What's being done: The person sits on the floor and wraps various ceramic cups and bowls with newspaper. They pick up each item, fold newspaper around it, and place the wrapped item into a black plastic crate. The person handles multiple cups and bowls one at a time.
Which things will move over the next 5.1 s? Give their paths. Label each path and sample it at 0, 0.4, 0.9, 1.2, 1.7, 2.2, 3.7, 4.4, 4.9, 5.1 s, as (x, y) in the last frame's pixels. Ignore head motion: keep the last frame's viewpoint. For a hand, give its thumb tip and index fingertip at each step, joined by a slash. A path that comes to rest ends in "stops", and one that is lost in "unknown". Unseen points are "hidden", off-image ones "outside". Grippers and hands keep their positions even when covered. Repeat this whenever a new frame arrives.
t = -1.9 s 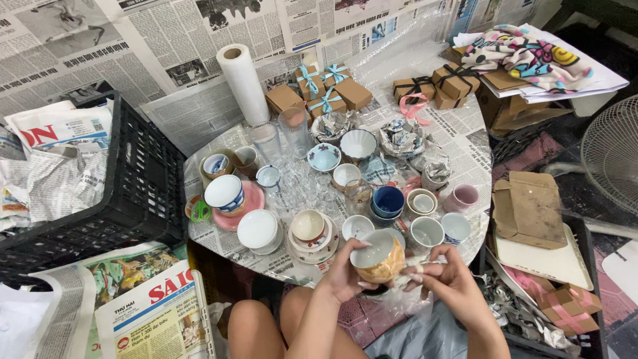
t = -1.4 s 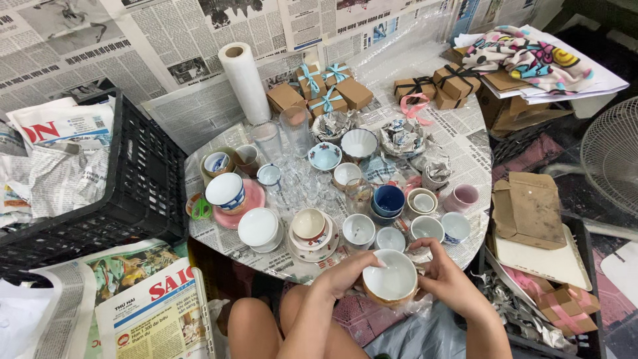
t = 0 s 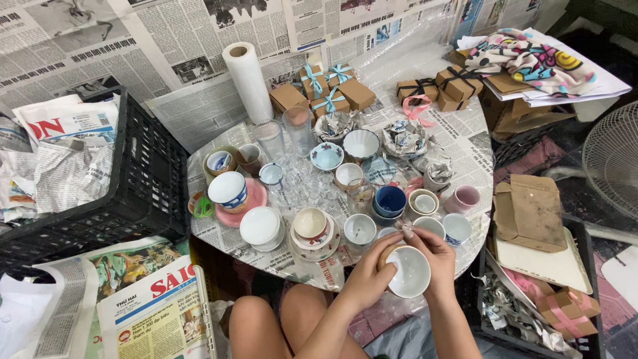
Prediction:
orange patterned cup with white inside: (406, 270) (383, 252) (381, 246) (379, 232) (378, 193) (347, 163) (354, 169) stops
small crumpled paper scrap: (406, 230) (432, 233) hidden hidden hidden hidden hidden hidden hidden hidden
crumpled newspaper sheet with blue print: (404, 139) (404, 139) (404, 139) (404, 139) (404, 139) (404, 139) (406, 128) (351, 230) (341, 290) (336, 294)
left hand: (392, 268)/(399, 237) (368, 250)/(380, 224) (365, 242)/(377, 223) (367, 228)/(368, 216) (358, 191)/(354, 178) (337, 189)/(336, 178) (361, 182)/(361, 168) (324, 246)/(352, 237) (334, 320)/(325, 280) (319, 313)/(325, 283)
right hand: (412, 237)/(410, 230) (437, 237)/(434, 229) (501, 254)/(501, 242) (474, 238)/(475, 222) (379, 217)/(378, 170) (343, 172)/(357, 147) (413, 147)/(409, 143) (373, 288)/(365, 265) (352, 315)/(358, 297) (352, 329)/(359, 308)

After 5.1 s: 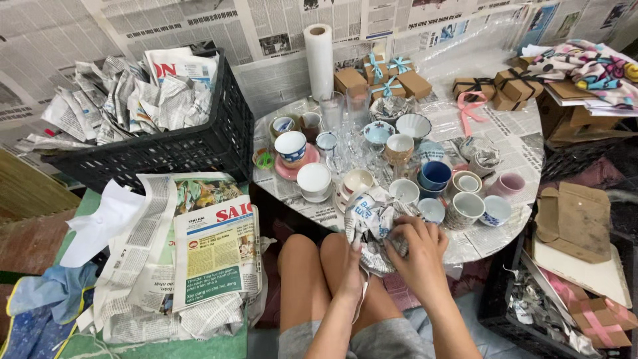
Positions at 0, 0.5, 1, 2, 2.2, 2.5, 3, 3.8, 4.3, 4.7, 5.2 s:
brown bowl: hidden hidden hidden hidden hidden hidden (392, 231) (392, 194) (393, 203) (394, 210) (416, 205)
crumpled newspaper sheet with blue print: (376, 225) (380, 230) (376, 236) (358, 237) (365, 235) (362, 231) (360, 244) (368, 234) (357, 213) (350, 207) (340, 198)
left hand: (357, 244)/(362, 229) (351, 244)/(369, 230) (332, 248)/(365, 228) (334, 240)/(362, 226) (330, 234)/(354, 221) (322, 234)/(346, 220) (333, 234)/(353, 222) (358, 238)/(361, 225) (376, 229)/(376, 220) (353, 224)/(361, 217) (331, 228)/(345, 215)
right hand: (387, 249)/(396, 232) (406, 243)/(412, 237) (356, 294)/(367, 266) (376, 281)/(370, 256) (390, 269)/(373, 228) (391, 258)/(387, 239) (384, 303)/(394, 281) (422, 226)/(424, 217) (403, 241)/(418, 227) (417, 227)/(421, 213) (421, 237)/(440, 220)

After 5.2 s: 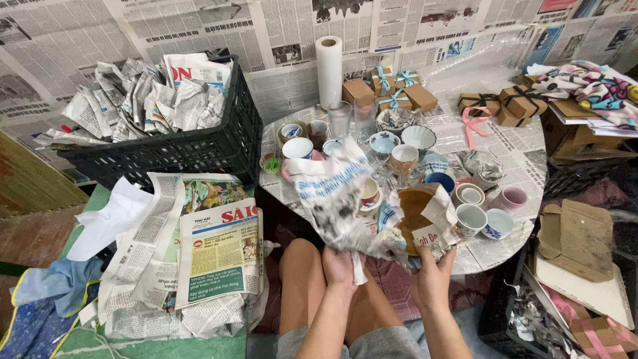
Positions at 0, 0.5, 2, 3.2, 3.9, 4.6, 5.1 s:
brown bowl: (417, 214) (425, 218) (396, 231) (401, 230) (492, 129) (453, 150) (454, 144)
crumpled newspaper sheet with blue print: (344, 204) (359, 205) (354, 216) (345, 191) (369, 165) (362, 159) (393, 162)
left hand: (334, 234)/(347, 222) (356, 234)/(334, 214) (376, 227)/(375, 217) (387, 235)/(374, 203) (349, 167)/(342, 152) (346, 166)/(341, 158) (374, 202)/(395, 189)
right hand: (421, 245)/(439, 230) (424, 251)/(450, 238) (443, 242)/(434, 237) (422, 218)/(417, 206) (502, 143)/(496, 139) (455, 155)/(455, 151) (455, 118)/(472, 93)

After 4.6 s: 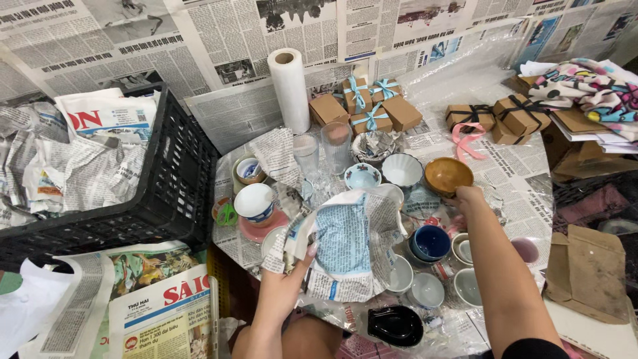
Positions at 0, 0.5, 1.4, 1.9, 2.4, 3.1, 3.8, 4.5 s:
crumpled newspaper sheet with blue print: (334, 237) (373, 288) outside outside outside outside outside outside
left hand: (312, 252)/(306, 236) (349, 338)/(379, 318) outside outside/(266, 332) (277, 350)/(285, 323) outside outside outside
right hand: (451, 185)/(451, 179) (458, 184)/(480, 146) outside outside/(381, 353) outside/(368, 352) (354, 352)/(356, 329) outside/(345, 333) outside/(350, 353)

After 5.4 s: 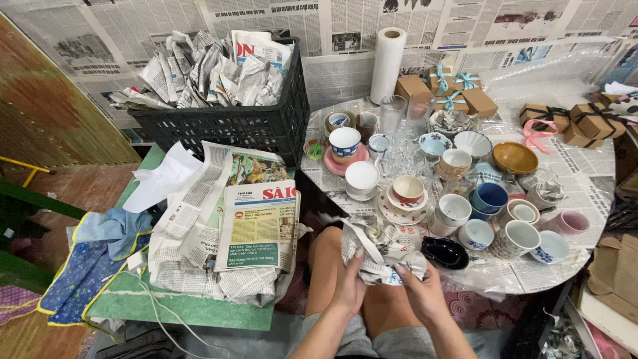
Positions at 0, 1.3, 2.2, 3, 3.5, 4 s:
crumpled newspaper sheet with blue print: (381, 251) (268, 77) (256, 83) stops
newspaper-wrapped cup: (545, 193) (545, 193) (545, 193) (545, 193) (535, 189) (547, 172)
left hand: (357, 254)/(365, 243) (282, 104)/(275, 108) (255, 94)/(251, 91) (424, 179)/(431, 170) (512, 204)/(518, 193) (501, 203)/(507, 182)
right hand: (400, 270)/(399, 254) (273, 71)/(281, 60) (264, 105)/(265, 94) (475, 186)/(474, 176) (522, 193)/(553, 180) (534, 181)/(561, 159)

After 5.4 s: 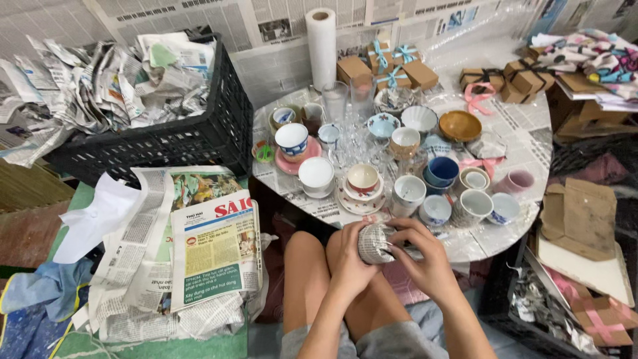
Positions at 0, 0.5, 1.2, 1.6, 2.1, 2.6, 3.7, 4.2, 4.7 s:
newspaper-wrapped cup: (376, 243) (382, 245) (375, 241) (370, 238) (367, 240) (359, 227) (366, 234) (372, 239) (375, 241)
left hand: (382, 259)/(368, 220) (379, 262)/(367, 224) (375, 263)/(355, 227) (379, 266)/(358, 231) (354, 246)/(371, 237) (363, 247)/(346, 227) (355, 246)/(358, 229) (350, 249)/(376, 244) (366, 251)/(373, 234)
right hand: (392, 247)/(394, 238) (410, 243)/(414, 240) (402, 238)/(404, 235) (411, 238)/(407, 234) (386, 255)/(395, 231) (379, 256)/(382, 238) (420, 244)/(403, 231) (416, 242)/(401, 238) (422, 241)/(407, 234)

